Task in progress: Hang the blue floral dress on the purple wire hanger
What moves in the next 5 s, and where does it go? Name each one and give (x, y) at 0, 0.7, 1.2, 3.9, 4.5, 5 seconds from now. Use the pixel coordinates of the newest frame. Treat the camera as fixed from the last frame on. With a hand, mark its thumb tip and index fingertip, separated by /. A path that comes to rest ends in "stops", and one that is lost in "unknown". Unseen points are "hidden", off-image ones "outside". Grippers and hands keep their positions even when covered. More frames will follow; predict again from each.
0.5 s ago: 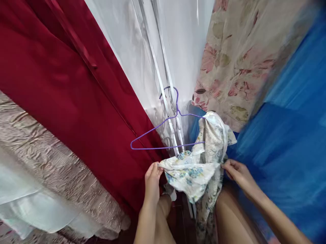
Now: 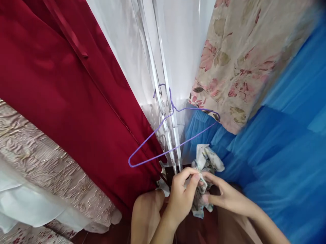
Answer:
blue floral dress: (204, 178) (188, 194) (166, 174) hidden (164, 175) (161, 172)
purple wire hanger: (173, 123) (173, 123) (170, 126) (159, 128) stops
left hand: (198, 175)/(202, 180) (145, 189)/(149, 194) (138, 141)/(143, 139) unknown
right hand: (204, 198)/(196, 178) (202, 149)/(196, 145) (194, 152)/(186, 153) unknown

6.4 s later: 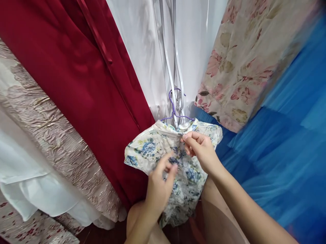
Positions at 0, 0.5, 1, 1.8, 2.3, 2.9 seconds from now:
blue floral dress: (176, 166) (178, 157) (185, 159) (219, 189) (195, 164) (185, 153)
left hand: (176, 169)/(174, 154) (152, 125)/(154, 127) (145, 148)/(146, 151) (206, 196)/(208, 191) (169, 172)/(167, 177) (144, 125)/(146, 119)
right hand: (183, 136)/(182, 142) (178, 147)/(182, 154) (188, 181)/(191, 185) (222, 181)/(223, 179) (199, 124)/(198, 128) (202, 126)/(196, 130)

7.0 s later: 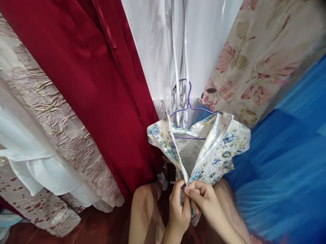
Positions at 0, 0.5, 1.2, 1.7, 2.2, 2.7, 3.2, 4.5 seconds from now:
blue floral dress: (199, 152) (181, 159) (193, 156) (194, 152) (209, 154) (206, 183) (206, 195) (202, 162)
purple wire hanger: (190, 117) (190, 117) (190, 117) (190, 117) (190, 117) (190, 117) (190, 117) (200, 115)
left hand: (186, 191)/(189, 185) (185, 201)/(190, 206) (184, 118)/(184, 123) (153, 134)/(152, 137) (194, 154)/(194, 157) (209, 170)/(210, 169) (153, 173)/(152, 173) (159, 132)/(164, 132)
right hand: (185, 187)/(189, 201) (195, 125)/(193, 131) (193, 134)/(197, 141) (202, 157)/(206, 165) (210, 170)/(212, 161) (202, 188)/(195, 185) (222, 174)/(229, 175) (244, 144)/(240, 139)

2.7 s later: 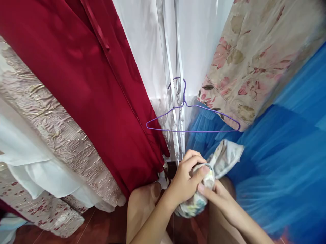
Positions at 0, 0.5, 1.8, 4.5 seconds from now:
blue floral dress: (204, 182) (204, 193) (200, 161) (165, 158)
purple wire hanger: (187, 114) (187, 114) (198, 112) (170, 116)
left hand: (206, 169)/(208, 167) (152, 173)/(151, 173) (156, 132)/(162, 131) (157, 184)/(141, 177)
right hand: (200, 186)/(194, 183) (220, 172)/(227, 173) (241, 141)/(237, 136) (178, 178)/(182, 187)

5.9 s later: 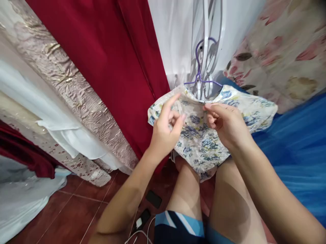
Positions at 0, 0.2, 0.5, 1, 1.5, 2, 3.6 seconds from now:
blue floral dress: (204, 129) (201, 128) (201, 128) (196, 125) (209, 131) (212, 161) (204, 133)
left hand: (184, 117)/(183, 101) (196, 101)/(198, 100) (202, 103)/(202, 107) (186, 79)/(184, 80) (158, 116)/(158, 119) (212, 140)/(214, 142) (164, 89)/(157, 83)
right hand: (205, 106)/(206, 112) (203, 108)/(204, 115) (203, 109)/(207, 117) (201, 110)/(205, 118) (210, 143)/(215, 151) (206, 164)/(205, 149) (235, 103)/(226, 100)

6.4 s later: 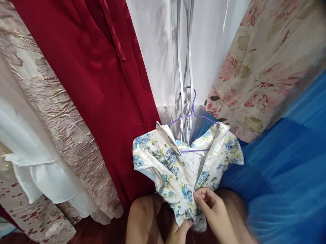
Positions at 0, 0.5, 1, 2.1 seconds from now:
blue floral dress: (184, 169) (181, 172) (192, 171) (194, 188)
left hand: (190, 220)/(191, 215) (160, 207)/(156, 201) (195, 217)/(197, 221) outside
right hand: (195, 194)/(196, 200) (198, 200)/(199, 207) (205, 216)/(202, 219) (212, 128)/(210, 130)

